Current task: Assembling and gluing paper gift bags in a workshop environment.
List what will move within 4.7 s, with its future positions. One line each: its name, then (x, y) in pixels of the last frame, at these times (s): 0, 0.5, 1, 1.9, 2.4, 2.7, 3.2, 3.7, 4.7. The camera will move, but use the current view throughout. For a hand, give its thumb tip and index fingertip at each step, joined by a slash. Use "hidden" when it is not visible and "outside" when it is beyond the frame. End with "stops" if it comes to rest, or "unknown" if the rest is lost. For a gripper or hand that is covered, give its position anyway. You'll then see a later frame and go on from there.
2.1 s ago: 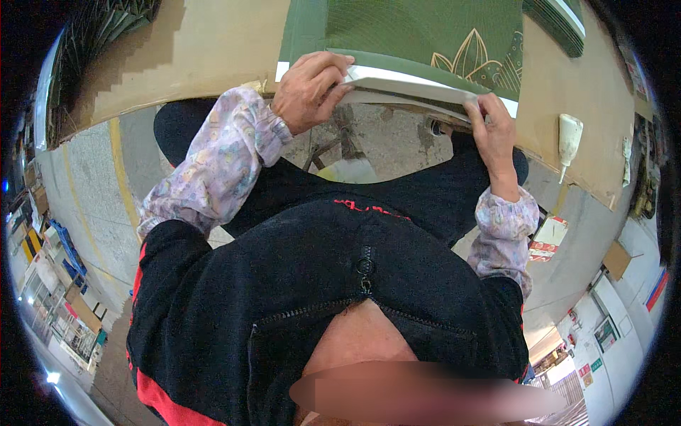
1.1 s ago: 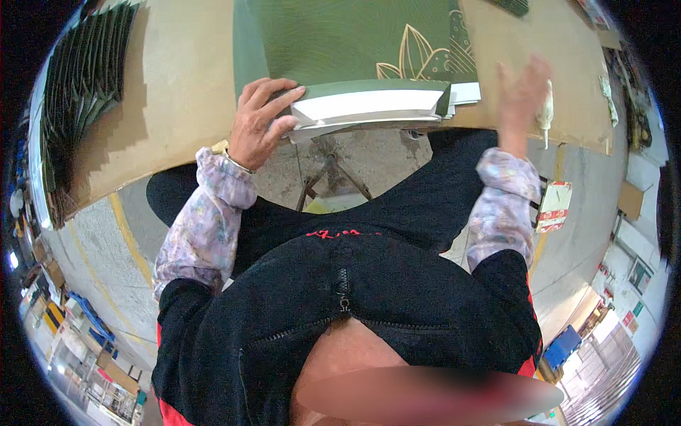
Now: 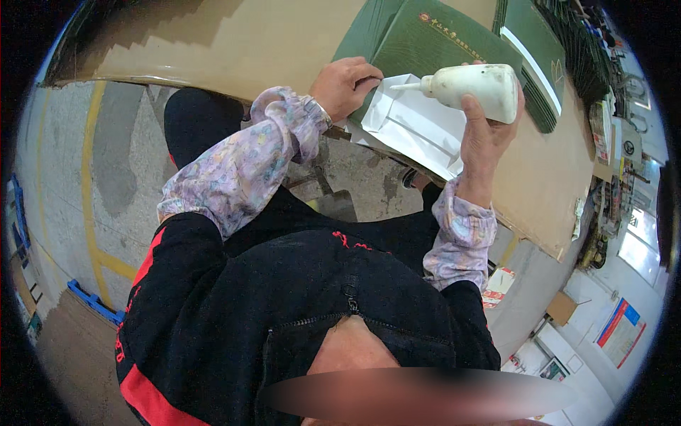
green paper gift bag: (438, 75) (439, 74) (438, 73) (435, 94) (436, 95) (435, 95) (435, 95) (436, 94) (450, 96)
white glue bottle: (473, 88) (467, 91) (469, 92) (527, 169) (525, 165) (528, 169) (527, 167) (526, 171) (498, 155)
left hand: (376, 81)/(378, 77) (377, 80)/(380, 76) (375, 79)/(378, 75) (364, 79)/(368, 75) (363, 79)/(368, 75) (363, 78)/(368, 74) (363, 78)/(368, 73) (364, 78)/(367, 73) (367, 119)/(371, 100)
right hand: (461, 95)/(504, 72) (460, 92)/(496, 74) (464, 94)/(496, 84) (534, 173)/(538, 165) (527, 163)/(534, 161) (528, 165)/(538, 167) (526, 166)/(537, 166) (527, 171)/(535, 170) (491, 159)/(522, 150)

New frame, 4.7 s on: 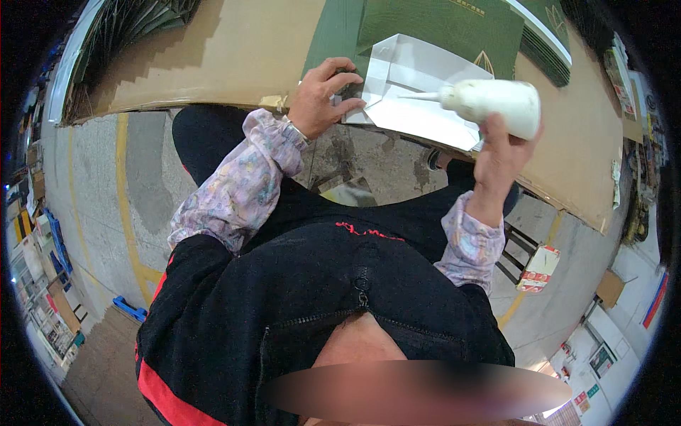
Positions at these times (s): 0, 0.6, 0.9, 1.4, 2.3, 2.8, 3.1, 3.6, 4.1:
green paper gift bag: (436, 59) (434, 57) (438, 59) (433, 62) (431, 67) (431, 72) (429, 76) (428, 81) (432, 76)
white glue bottle: (493, 104) (432, 76) (433, 80) (445, 92) (446, 90) (466, 109) (488, 125) (517, 147) (542, 160)
right hand: (491, 113)/(528, 99) (421, 84)/(469, 53) (421, 88)/(466, 56) (430, 101)/(475, 67) (428, 103)/(473, 66) (448, 119)/(492, 85) (470, 131)/(511, 103) (506, 151)/(541, 135) (539, 161)/(564, 159)

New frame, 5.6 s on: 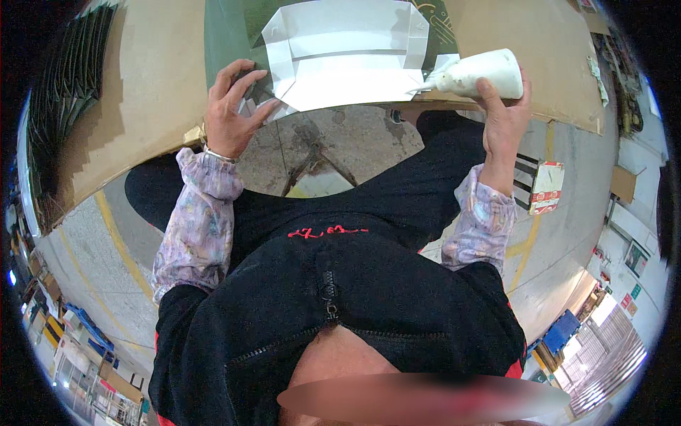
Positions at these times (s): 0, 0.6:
white glue bottle: (480, 76) (504, 72)
right hand: (477, 78)/(507, 61) (510, 70)/(521, 63)

